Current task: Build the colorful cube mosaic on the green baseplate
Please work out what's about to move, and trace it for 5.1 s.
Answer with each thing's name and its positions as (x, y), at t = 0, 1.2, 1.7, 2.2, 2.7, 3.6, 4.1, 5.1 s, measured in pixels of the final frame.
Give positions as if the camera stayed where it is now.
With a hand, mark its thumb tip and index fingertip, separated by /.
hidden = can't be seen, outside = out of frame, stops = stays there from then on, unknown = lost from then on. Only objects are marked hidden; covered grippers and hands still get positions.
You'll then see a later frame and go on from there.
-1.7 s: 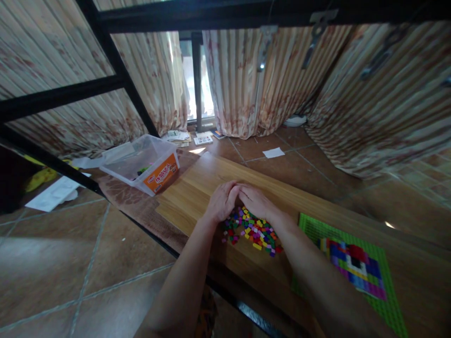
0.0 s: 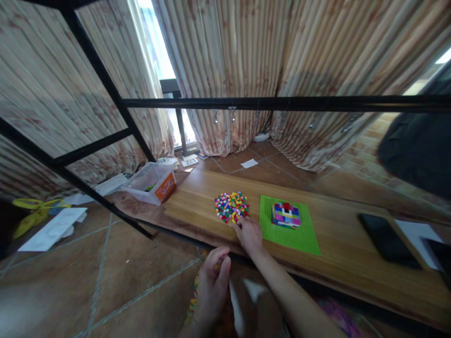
small yellow cube: hidden hidden hidden (274, 212) (265, 218) hidden hidden hidden
small red cube: hidden hidden hidden hidden hidden (245, 216) (249, 206) hidden
left hand: (228, 259)/(231, 252) (279, 201)/(286, 200) (266, 204)/(264, 215) (278, 208)/(272, 217) (239, 206)/(240, 213) (234, 220)/(238, 222) (250, 210)/(252, 211) (236, 214)/(239, 219)

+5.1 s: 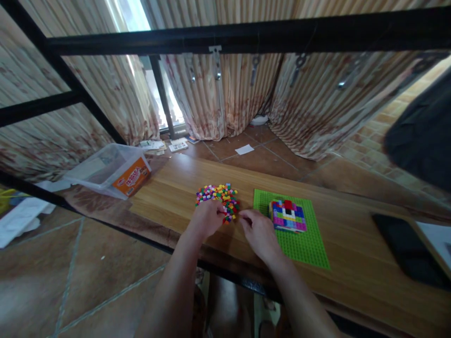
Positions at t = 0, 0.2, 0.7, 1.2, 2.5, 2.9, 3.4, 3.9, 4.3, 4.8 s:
small lime green cube: hidden hidden hidden hidden (251, 190) (310, 199) (309, 201) (295, 200) hidden hidden
left hand: (221, 214)/(224, 219) (222, 217)/(225, 222) (211, 211)/(218, 212) (197, 194)/(202, 194) (210, 188)/(212, 188) (231, 194)/(234, 194) (241, 196)/(244, 196) (271, 215)/(270, 209) (276, 221)/(276, 213) (276, 221)/(275, 212)
right hand: (243, 219)/(236, 216) (239, 216)/(233, 212) (237, 214)/(232, 212) (238, 216)/(234, 214) (250, 196)/(247, 197) (316, 198)/(316, 195) (309, 202)/(304, 200) (297, 200)/(290, 199) (296, 199)/(287, 201) (292, 200)/(287, 201)

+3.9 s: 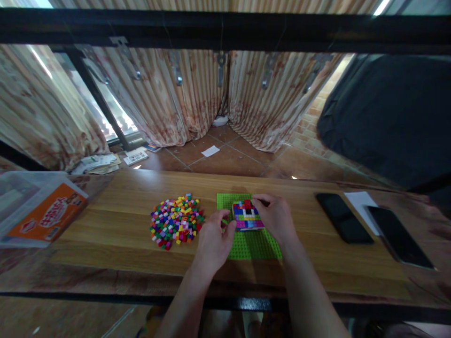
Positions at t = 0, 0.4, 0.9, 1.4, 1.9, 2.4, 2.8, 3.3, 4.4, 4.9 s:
small dark green cube: hidden hidden hidden hidden hidden hidden (178, 212) (198, 209) (245, 204) (242, 204)
left hand: (232, 222)/(232, 215) (239, 226)/(238, 217) (238, 227)/(237, 216) (238, 228)/(238, 217) (215, 221)/(221, 218) (265, 253)/(270, 242) (246, 240)/(254, 237) (244, 238)/(252, 240) (235, 223)/(237, 211) (239, 226)/(239, 217)
right hand: (254, 199)/(249, 200) (253, 199)/(247, 201) (251, 201)/(248, 201) (262, 192)/(260, 193) (228, 196)/(228, 194) (186, 211)/(184, 210) (178, 214)/(177, 214) (196, 211)/(198, 209) (249, 200)/(245, 197) (245, 203)/(239, 203)

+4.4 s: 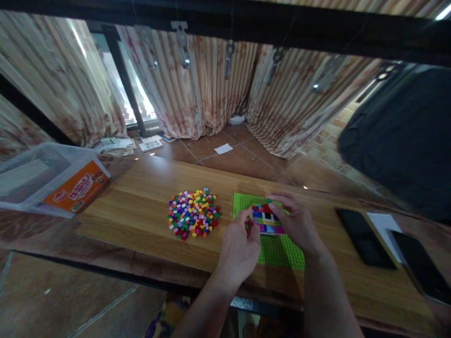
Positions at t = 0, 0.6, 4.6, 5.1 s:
left hand: (256, 225)/(257, 213) (259, 228)/(259, 219) (252, 221)/(263, 227) (236, 213)/(246, 212)
right hand: (272, 204)/(266, 200) (265, 206)/(258, 205) unknown

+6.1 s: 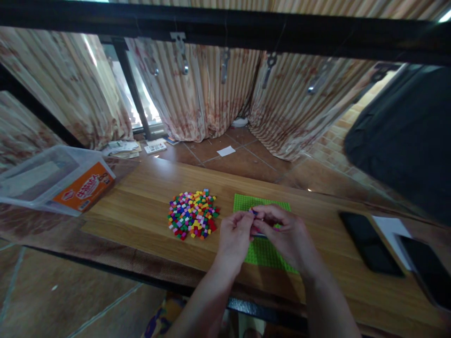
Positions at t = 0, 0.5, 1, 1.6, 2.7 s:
small lavender cube: (253, 213) (289, 210) (264, 214) (265, 211) hidden
left hand: (255, 214)/(259, 223) (255, 219)/(258, 220) (255, 223)/(257, 220) (257, 224)/(260, 223) (263, 223)/(264, 208)
right hand: (255, 221)/(251, 215) (286, 212)/(284, 209) (265, 213)/(262, 211) (266, 214)/(265, 210) (268, 207)/(266, 204)

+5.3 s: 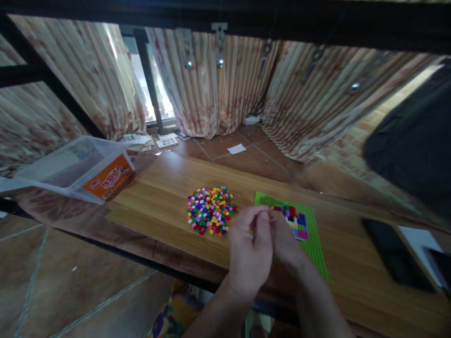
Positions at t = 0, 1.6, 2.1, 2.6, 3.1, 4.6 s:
small light blue cube: (223, 189) (223, 189) (223, 189) (227, 194) (309, 214) hidden
left hand: (264, 214)/(272, 212) (269, 225)/(279, 218) (262, 217)/(273, 213) (259, 214)/(269, 211) (268, 223)/(267, 211) (278, 228)/(288, 213)
right hand: (248, 217)/(242, 218) (238, 203)/(233, 198) (224, 193)/(220, 191) (227, 195)/(226, 195) (310, 216)/(309, 210) (300, 216)/(298, 203)

